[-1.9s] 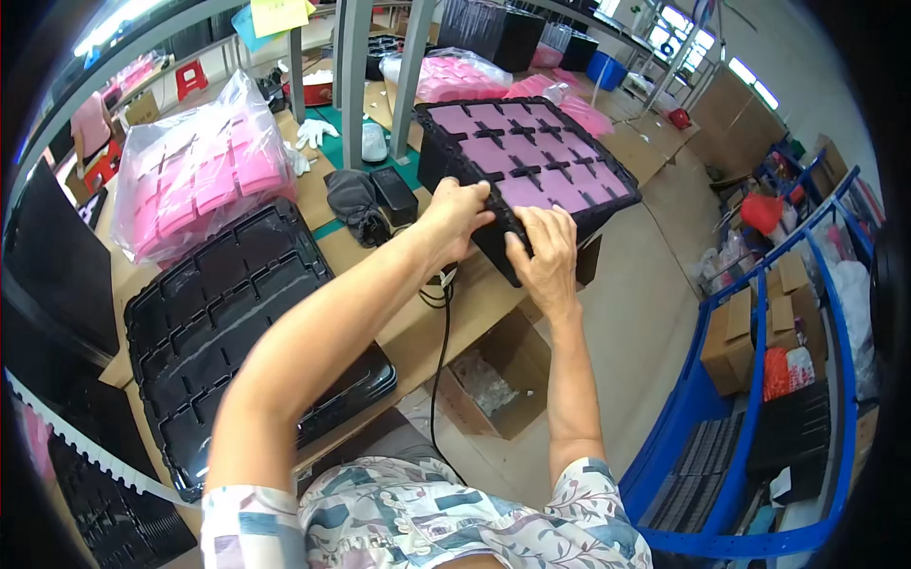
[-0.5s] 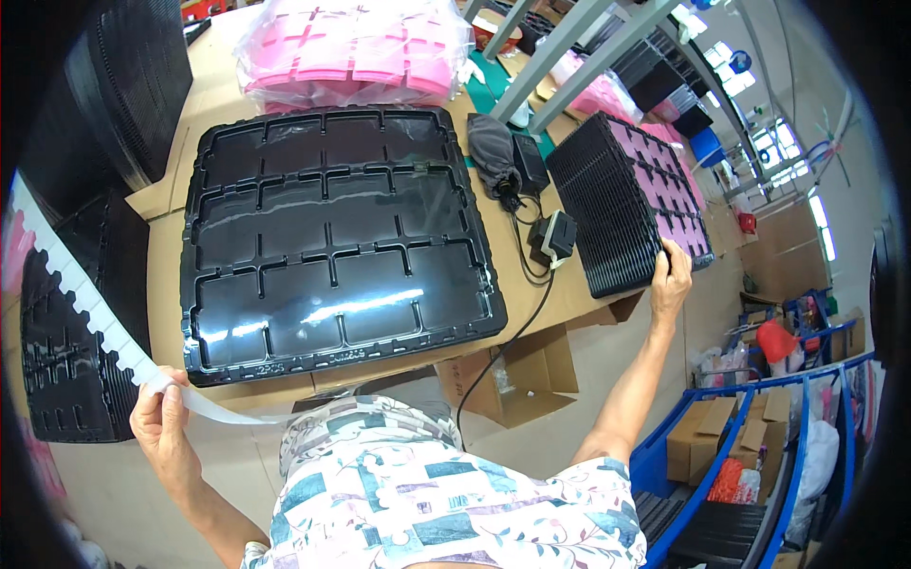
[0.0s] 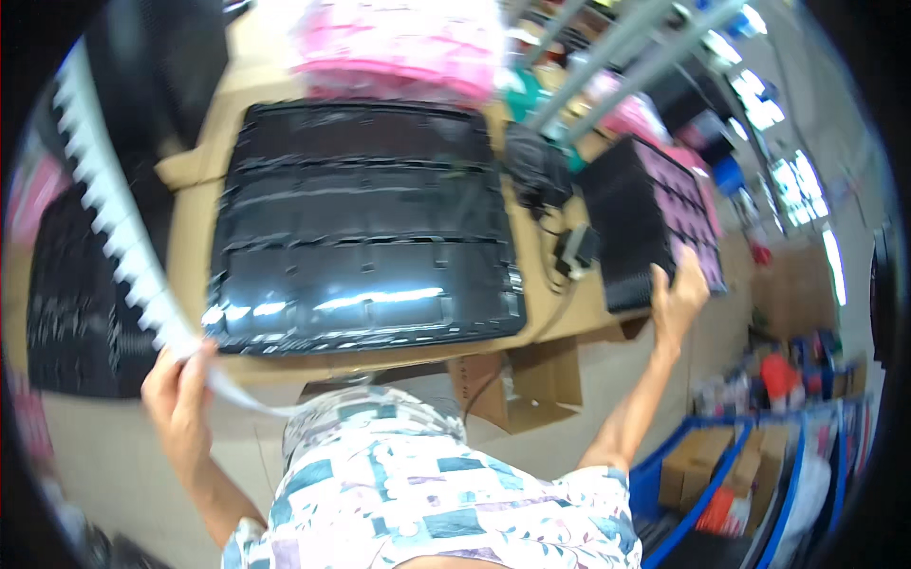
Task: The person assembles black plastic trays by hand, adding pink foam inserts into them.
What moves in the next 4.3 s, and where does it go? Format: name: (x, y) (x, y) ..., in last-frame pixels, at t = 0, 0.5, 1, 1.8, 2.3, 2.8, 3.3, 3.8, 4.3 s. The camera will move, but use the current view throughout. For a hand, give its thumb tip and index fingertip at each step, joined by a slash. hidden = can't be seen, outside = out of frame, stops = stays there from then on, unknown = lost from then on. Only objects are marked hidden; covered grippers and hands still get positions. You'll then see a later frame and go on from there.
white adhesive tape strip: (121, 228) (232, 208) (221, 247) (228, 250) (181, 275) (158, 267) (167, 232) (175, 228) (121, 292)
small white tape piece: hidden hidden hidden (324, 313) (500, 276) (484, 278) (483, 277) (515, 287) (543, 296)
left hand: (196, 356)/(203, 346) (300, 334)/(289, 295) (291, 320)/(283, 311) (301, 311)/(302, 306) (314, 374)/(301, 368) (314, 358)/(300, 357) (296, 344)/(280, 338) (304, 339)/(286, 335) (234, 333)/(233, 335)
right hand: (668, 264)/(684, 247) (317, 338)/(310, 316) (349, 311)/(340, 296) (332, 322)/(332, 310) (519, 267)/(523, 268) (497, 273)/(506, 272) (502, 269)/(508, 273) (490, 280)/(497, 283) (551, 293)/(542, 285)

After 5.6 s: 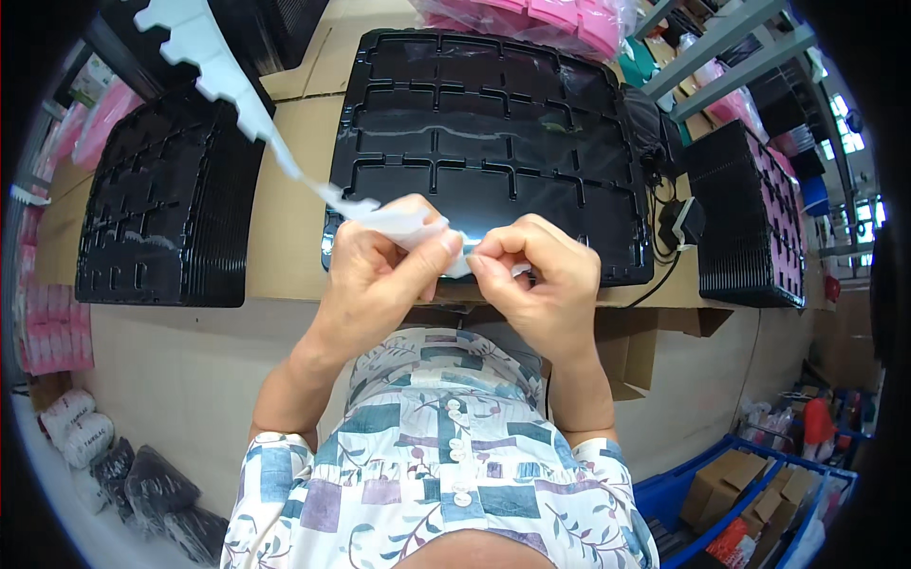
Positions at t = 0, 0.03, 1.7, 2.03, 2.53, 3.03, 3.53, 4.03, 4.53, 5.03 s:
white adhesive tape strip: (270, 139) (259, 145) (322, 164) (312, 166) (309, 168) (320, 160) (282, 173) (343, 147) (363, 127) (257, 117)
small white tape piece: (469, 249) (469, 249) (398, 212) (395, 211) (397, 211) (396, 213) (475, 207) hidden hidden hidden
left hand: (453, 237)/(449, 250) (452, 231)/(448, 246) (356, 250)/(352, 241) (352, 252)/(351, 240) (338, 237)/(350, 235) (340, 239)/(350, 237) (332, 231)/(349, 227) (380, 229)/(371, 227) (403, 184)/(405, 190) (374, 232)/(364, 240)
right hand: (477, 265)/(482, 257) (479, 263)/(483, 253) (418, 201)/(417, 195) (414, 194)/(423, 193) (413, 194)/(420, 192) (419, 204)/(416, 202) (471, 197)/(485, 184) (430, 206)/(431, 218) (430, 219)/(429, 212) (437, 64)/(448, 71)

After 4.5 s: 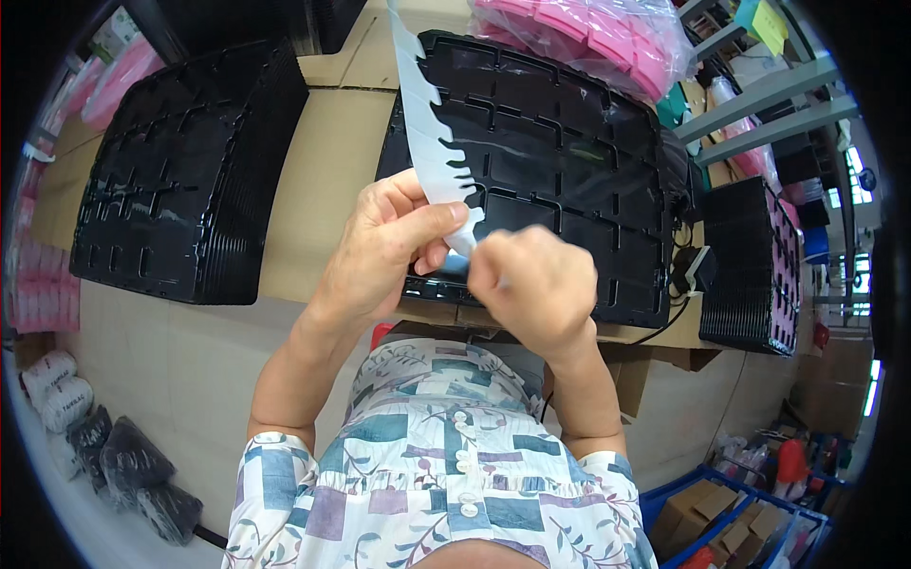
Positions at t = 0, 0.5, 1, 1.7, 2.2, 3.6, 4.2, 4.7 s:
white adhesive tape strip: (427, 142) (303, 108) (241, 185) (239, 220) (388, 110) (264, 140) (261, 122) (243, 172)
small white tape piece: hidden (483, 88) (456, 78) (457, 77) (501, 198) hidden hidden hidden
small white tape piece: hidden hidden hidden hidden hidden (604, 167) (624, 135) (624, 140)
left hand: (463, 212)/(463, 218) (421, 255)/(408, 260) (414, 257)/(402, 261) (417, 259)/(402, 261) (449, 185)/(445, 178) (465, 190)/(467, 186) (434, 225)/(426, 229) (439, 236)/(436, 237)
right hand: (484, 251)/(487, 246) (495, 81)/(504, 89) (469, 72)/(479, 73) (460, 67)/(468, 68) (504, 180)/(481, 176) (617, 159)/(613, 158) (632, 134)/(636, 138) (639, 138)/(643, 140)

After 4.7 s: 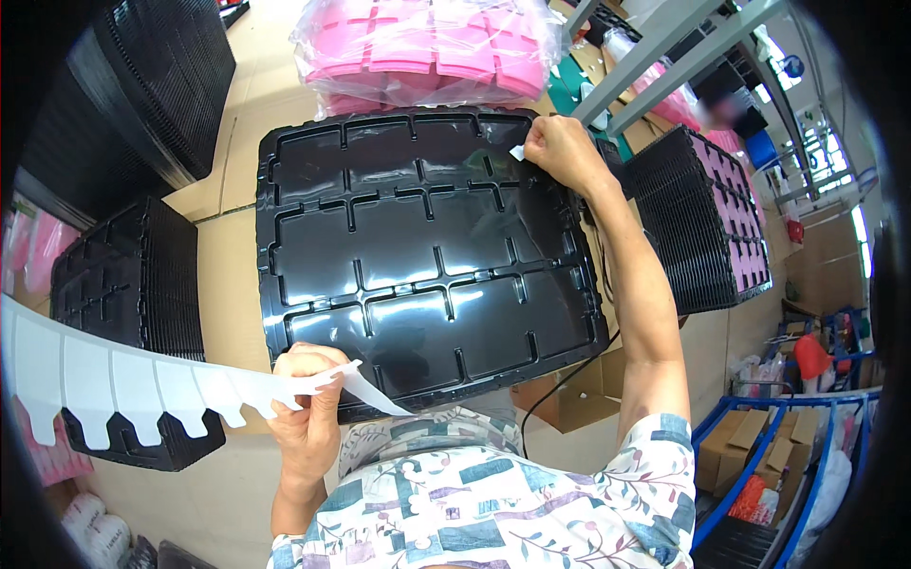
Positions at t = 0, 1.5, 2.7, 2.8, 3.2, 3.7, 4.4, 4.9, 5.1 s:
white adhesive tape strip: (157, 387) (81, 419) (40, 297) stops
pink foam insert sheet: hidden hidden hidden hidden hidden (418, 14) (437, 37) (437, 92) (434, 142)
clear plastic bag of pink foam sheets: (430, 50) (430, 50) (430, 50) (430, 50) (422, 19) (420, 9) (450, 96) stops
left hand: (335, 368)/(332, 371) (138, 438)/(119, 412) (366, 34)/(383, 9) (377, 31)/(404, 3) (423, 85)/(424, 81) (382, 18)/(419, 40) (333, 53)/(345, 51) (322, 144)/(333, 139) (316, 210)/(313, 187)
right hand: (531, 144)/(538, 144) (616, 386)/(611, 386) (590, 244)/(582, 230) (515, 105)/(502, 96) (454, 51)/(456, 49) outside (494, 95)/(493, 53) (569, 153)/(562, 151) (579, 202)/(569, 201)

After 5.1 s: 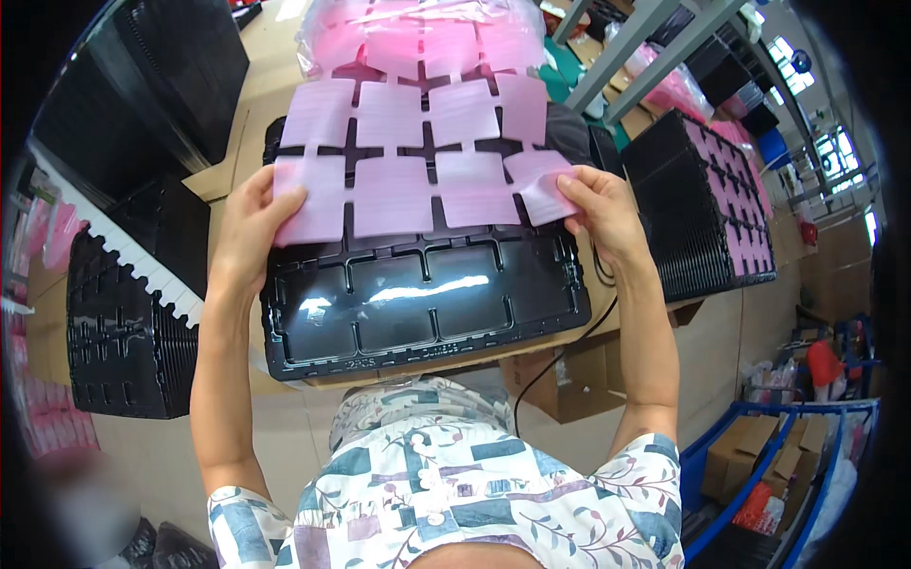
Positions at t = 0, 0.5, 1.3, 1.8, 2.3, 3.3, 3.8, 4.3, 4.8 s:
pink foam insert sheet: (416, 125) (409, 209) (410, 221) (399, 219) (415, 222) (415, 216) (415, 217) (402, 219) (401, 216)
left hand: (309, 185)/(309, 168) (287, 302)/(282, 266) (296, 308)/(290, 296) (303, 308)/(296, 298) (295, 307)/(288, 298) (348, 193)/(323, 166) (300, 152)/(303, 139) (279, 135)/(264, 125) (326, 211)/(315, 179)
right hand: (558, 179)/(549, 179) (555, 254)/(563, 227) (561, 274)/(565, 271) (567, 275)/(570, 273) (564, 283)/(567, 279) (505, 162)/(504, 135) (493, 153)/(498, 124) (510, 142)/(511, 124) (337, 123)/(338, 117)

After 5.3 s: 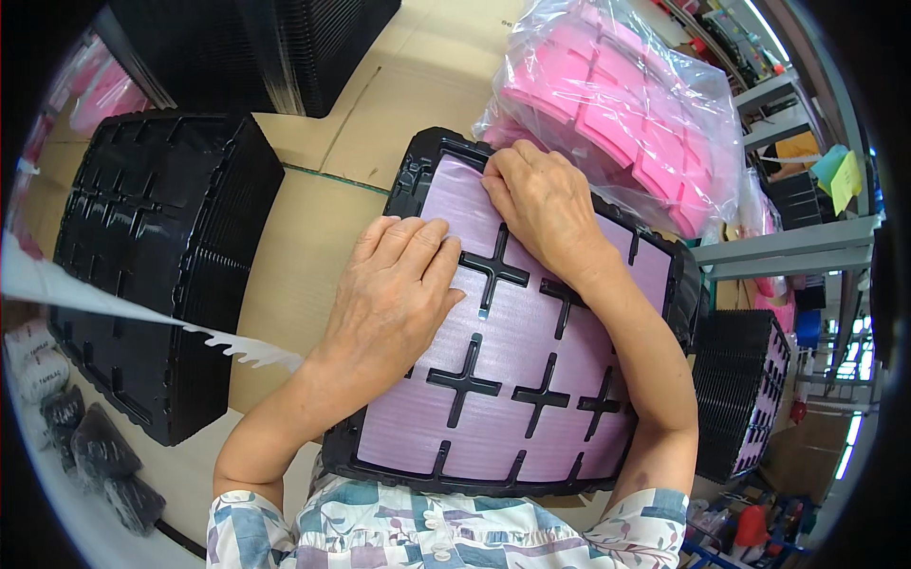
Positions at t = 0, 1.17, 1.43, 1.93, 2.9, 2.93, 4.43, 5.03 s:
black plastic tray: (515, 320) (515, 320) (515, 320) (515, 320) (532, 305) (538, 304) (755, 406) (769, 407)
pink foam insert sheet: (515, 320) (517, 321) (513, 323) (524, 337) (549, 333) (555, 333) (763, 423) (774, 416)
left hand: (449, 294)/(458, 243) (465, 304)/(471, 236) (462, 303)/(470, 237) (481, 275)/(479, 207) (374, 346)/(347, 267) (374, 346)/(341, 263) (762, 321)/(763, 312) (724, 433)/(735, 374)
right hand: (499, 178)/(503, 174) (475, 184)/(490, 167) (509, 207)/(499, 179) (579, 280)/(557, 238) (645, 406)/(650, 407) (649, 407)/(654, 405) (689, 484)/(713, 487) (729, 455)/(745, 445)

